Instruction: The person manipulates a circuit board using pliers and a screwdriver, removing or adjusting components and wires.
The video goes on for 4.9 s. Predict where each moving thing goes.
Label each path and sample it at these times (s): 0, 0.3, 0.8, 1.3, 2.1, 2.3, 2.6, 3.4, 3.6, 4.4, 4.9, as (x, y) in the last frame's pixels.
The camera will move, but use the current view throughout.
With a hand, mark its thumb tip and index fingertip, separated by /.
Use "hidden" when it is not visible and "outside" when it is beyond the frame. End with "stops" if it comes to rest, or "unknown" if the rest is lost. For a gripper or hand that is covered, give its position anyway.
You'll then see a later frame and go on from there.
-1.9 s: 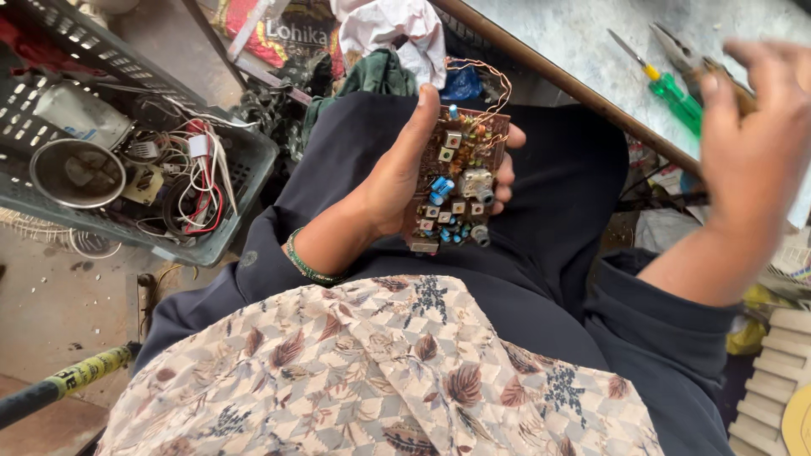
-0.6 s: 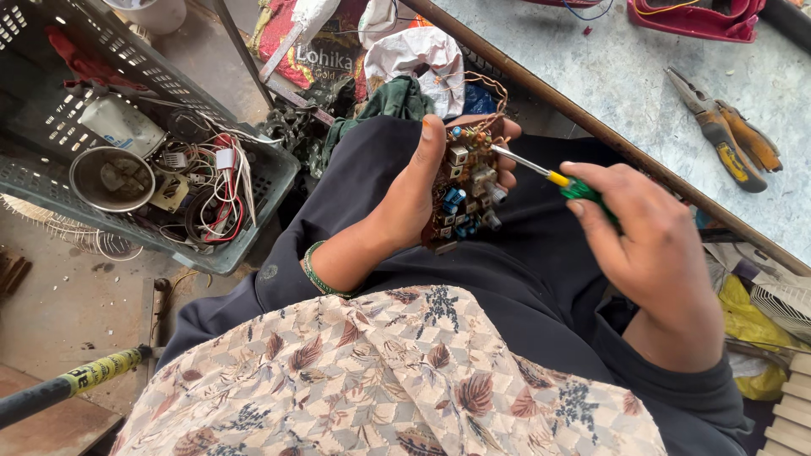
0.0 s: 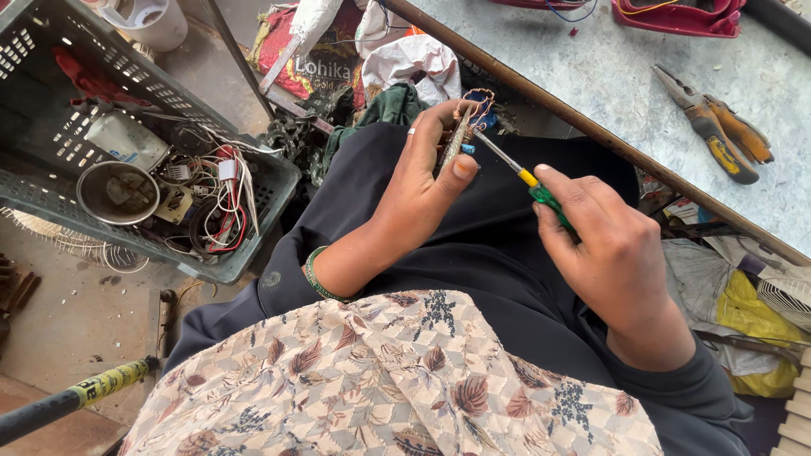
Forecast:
brown circuit board with copper wires: (456, 143) (460, 141) (454, 197) (453, 198) (466, 220) (461, 228) (459, 235) (474, 206) (477, 211) (468, 202) (481, 221)
green-handled screwdriver: (537, 189) (528, 180) (529, 197) (615, 194) (565, 208) (560, 210) (549, 220) (552, 199) (548, 201) (547, 191) (555, 200)
left hand: (465, 162)/(467, 105) (482, 169)/(463, 105) (410, 103)/(502, 143) (419, 103)/(503, 150) (456, 134)/(523, 188) (464, 146)/(519, 199) (473, 157)/(520, 228) (501, 216)/(511, 193) (499, 213)/(513, 199) (486, 193)/(503, 178) (499, 223)/(530, 174)
right hand: (541, 204)/(544, 166) (526, 196)/(532, 160) (516, 201)/(523, 181) (587, 211)/(592, 179) (579, 225)/(561, 195) (580, 228)/(558, 196) (569, 236)/(548, 208) (536, 200)/(550, 181) (534, 212)/(538, 190) (536, 200)/(540, 180) (547, 193)/(560, 178)

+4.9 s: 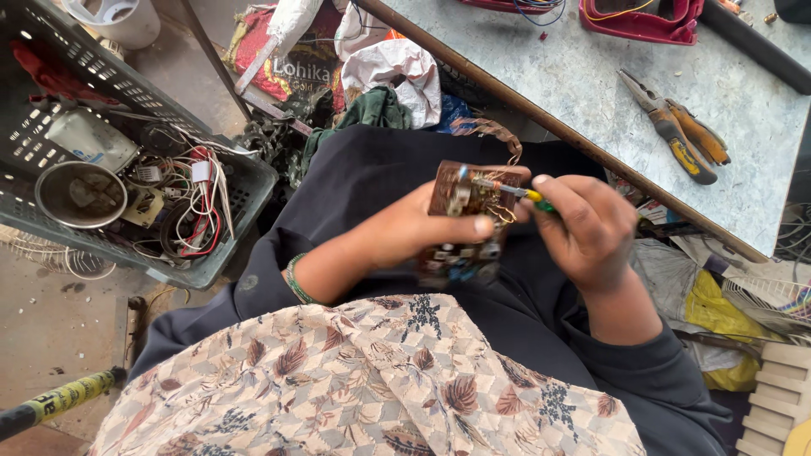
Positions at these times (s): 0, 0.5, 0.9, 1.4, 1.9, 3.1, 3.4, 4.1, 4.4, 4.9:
brown circuit board with copper wires: (469, 220) (461, 186) (459, 178) (464, 177) (437, 164) (444, 209) (443, 219) (452, 227) stops
green-handled screwdriver: (540, 200) (514, 193) (509, 192) (506, 192) (524, 200) (545, 208) (552, 218) (537, 226) (531, 227) (525, 224)
left hand: (486, 223)/(515, 175) (481, 196)/(497, 146) (477, 192)/(489, 145) (477, 188)/(492, 135) (456, 173)/(476, 125) (438, 133)/(505, 158) (469, 173)/(511, 171) (490, 239)/(516, 203) (490, 222)/(512, 181) (486, 223)/(504, 183)
right hand: (531, 194)/(544, 179) (502, 200)/(511, 176) (498, 200)/(504, 178) (499, 206)/(518, 208) (511, 210)/(508, 211) (540, 222)/(535, 183) (550, 235)/(542, 194) (542, 246)/(534, 209) (518, 239)/(515, 205) (515, 236)/(511, 205)

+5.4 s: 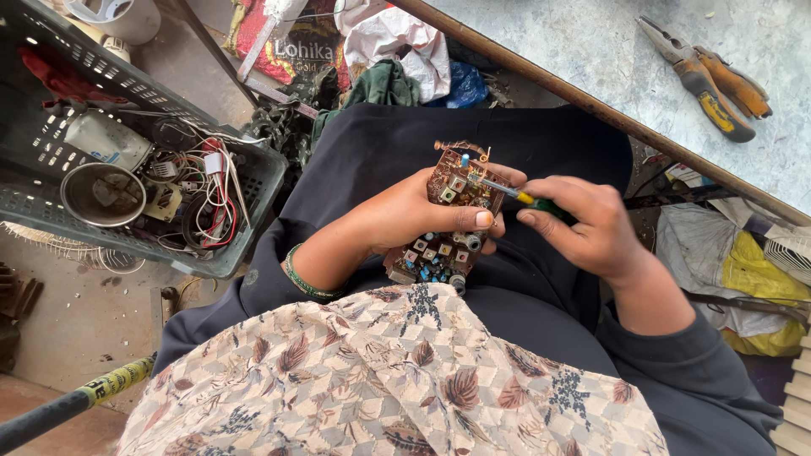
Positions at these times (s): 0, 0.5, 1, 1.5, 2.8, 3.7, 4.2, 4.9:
brown circuit board with copper wires: (450, 218) (452, 221) (451, 215) (455, 211) (441, 183) (446, 194) (452, 205) (453, 201)
green-handled screwdriver: (533, 201) (528, 207) (521, 207) (536, 193) (534, 196) (522, 206) (525, 202) (511, 206)
left hand: (487, 217)/(517, 179) (484, 214)/(521, 179) (476, 205)/(517, 173) (475, 203)/(516, 187) (416, 108)/(493, 118) (439, 126)/(500, 149) (431, 126)/(501, 159) (429, 123)/(501, 142)
right hand: (526, 212)/(529, 189) (537, 215)/(517, 199) (533, 210)/(513, 194) (548, 202)/(529, 182) (517, 206)/(521, 178) (513, 217)/(515, 188) (513, 215)/(532, 189) (509, 217)/(526, 195)

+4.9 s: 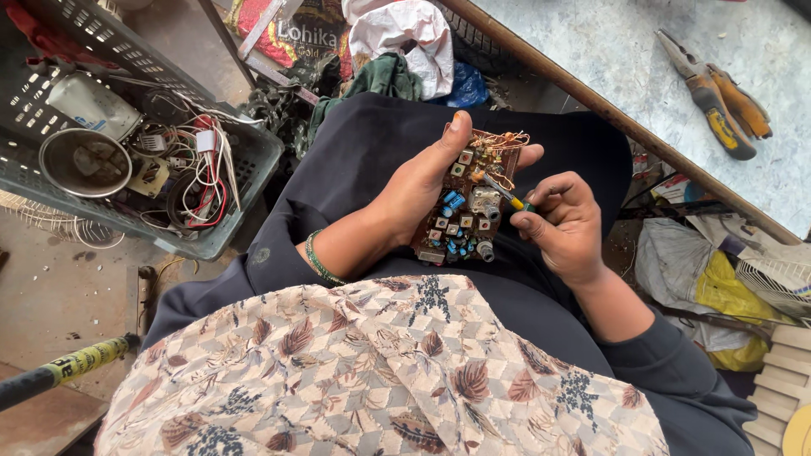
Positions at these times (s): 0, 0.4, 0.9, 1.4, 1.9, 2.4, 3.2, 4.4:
brown circuit board with copper wires: (471, 198) (468, 194) (460, 186) (474, 165) (486, 161) (484, 175) (475, 164) (482, 157)
green-handled screwdriver: (522, 208) (510, 206) (503, 197) (513, 183) (534, 177) (527, 168) (575, 209) (538, 198)
left hand: (458, 115)/(524, 142) (457, 112)/(525, 141) (446, 106)/(520, 132) (446, 104)/(510, 124) (482, 149)/(494, 131) (496, 170)/(490, 130) (486, 182)/(477, 135) (494, 169)/(477, 122)
right hand: (519, 218)/(538, 198) (518, 214)/(528, 201) (517, 202)/(519, 199) (520, 185)/(526, 178) (521, 181)/(544, 165) (525, 187)/(529, 164) (559, 226)/(558, 197) (528, 209)/(531, 176)

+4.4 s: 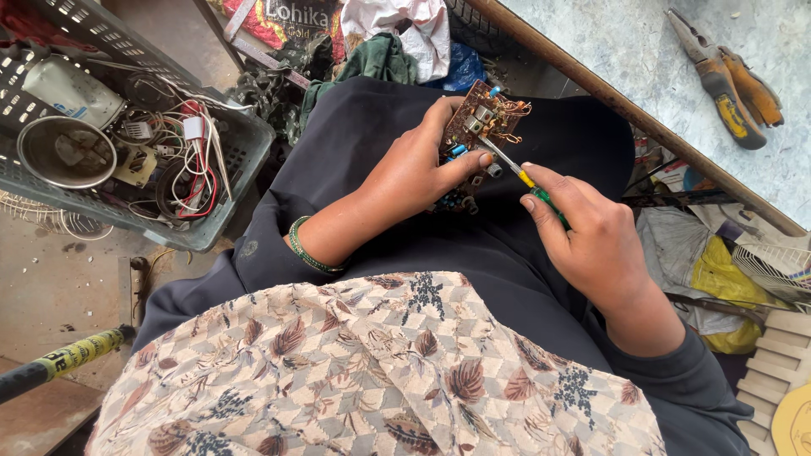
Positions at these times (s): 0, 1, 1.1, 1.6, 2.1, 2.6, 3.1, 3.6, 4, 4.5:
brown circuit board with copper wires: (476, 146) (482, 164) (482, 162) (483, 166) (489, 163) (473, 146) (486, 142) (492, 147) (467, 146) (482, 148)
green-handled screwdriver: (536, 189) (537, 183) (537, 178) (535, 184) (552, 189) (674, 76) (670, 53) stops
left hand: (489, 158)/(471, 109) (488, 157)/(488, 116) (485, 153)/(489, 118) (486, 154)/(499, 134) (489, 157)/(494, 116) (481, 155)/(475, 100) (491, 192)/(476, 106) (490, 156)/(504, 106) (461, 117)/(490, 109) (490, 172)/(499, 114)
right hand: (525, 200)/(528, 166) (526, 192)/(532, 173) (527, 190)/(535, 169) (541, 191)/(537, 174) (561, 195)/(547, 184) (675, 111)/(680, 74) (500, 150)/(519, 132) (514, 159)/(525, 147) (561, 127)/(573, 136) (504, 166)/(517, 150)

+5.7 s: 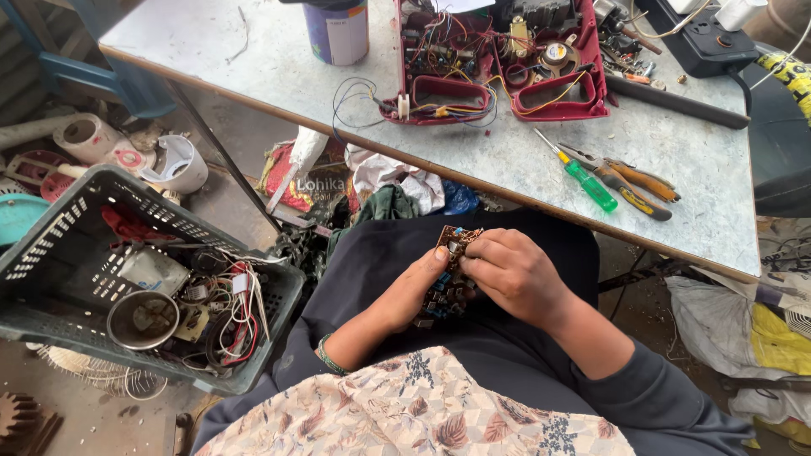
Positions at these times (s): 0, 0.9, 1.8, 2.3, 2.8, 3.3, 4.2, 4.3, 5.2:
brown circuit board with copper wires: (450, 272) (430, 261) (431, 293) (430, 291) (428, 287) (418, 274) (409, 270) (415, 276) (436, 278)
green-handled screwdriver: (574, 168) (566, 182) (529, 279) (535, 279) (523, 264) (513, 259) (509, 252) (510, 253) (491, 255)
left hand: (441, 249)/(470, 256) (403, 225)/(456, 229) (423, 243)/(468, 242) (428, 252)/(469, 251) (417, 243)/(462, 240) (404, 229)/(449, 227) (380, 217)/(423, 213) (397, 220)/(436, 219) (426, 237)/(463, 228)
right hand: (470, 273)/(463, 263) (571, 207)/(577, 184) (526, 294)/(513, 267) (530, 292)/(520, 266) (516, 275)/(513, 253) (512, 273)/(507, 250) (502, 259)/(496, 233) (501, 260)/(493, 233) (494, 269)/(499, 244)

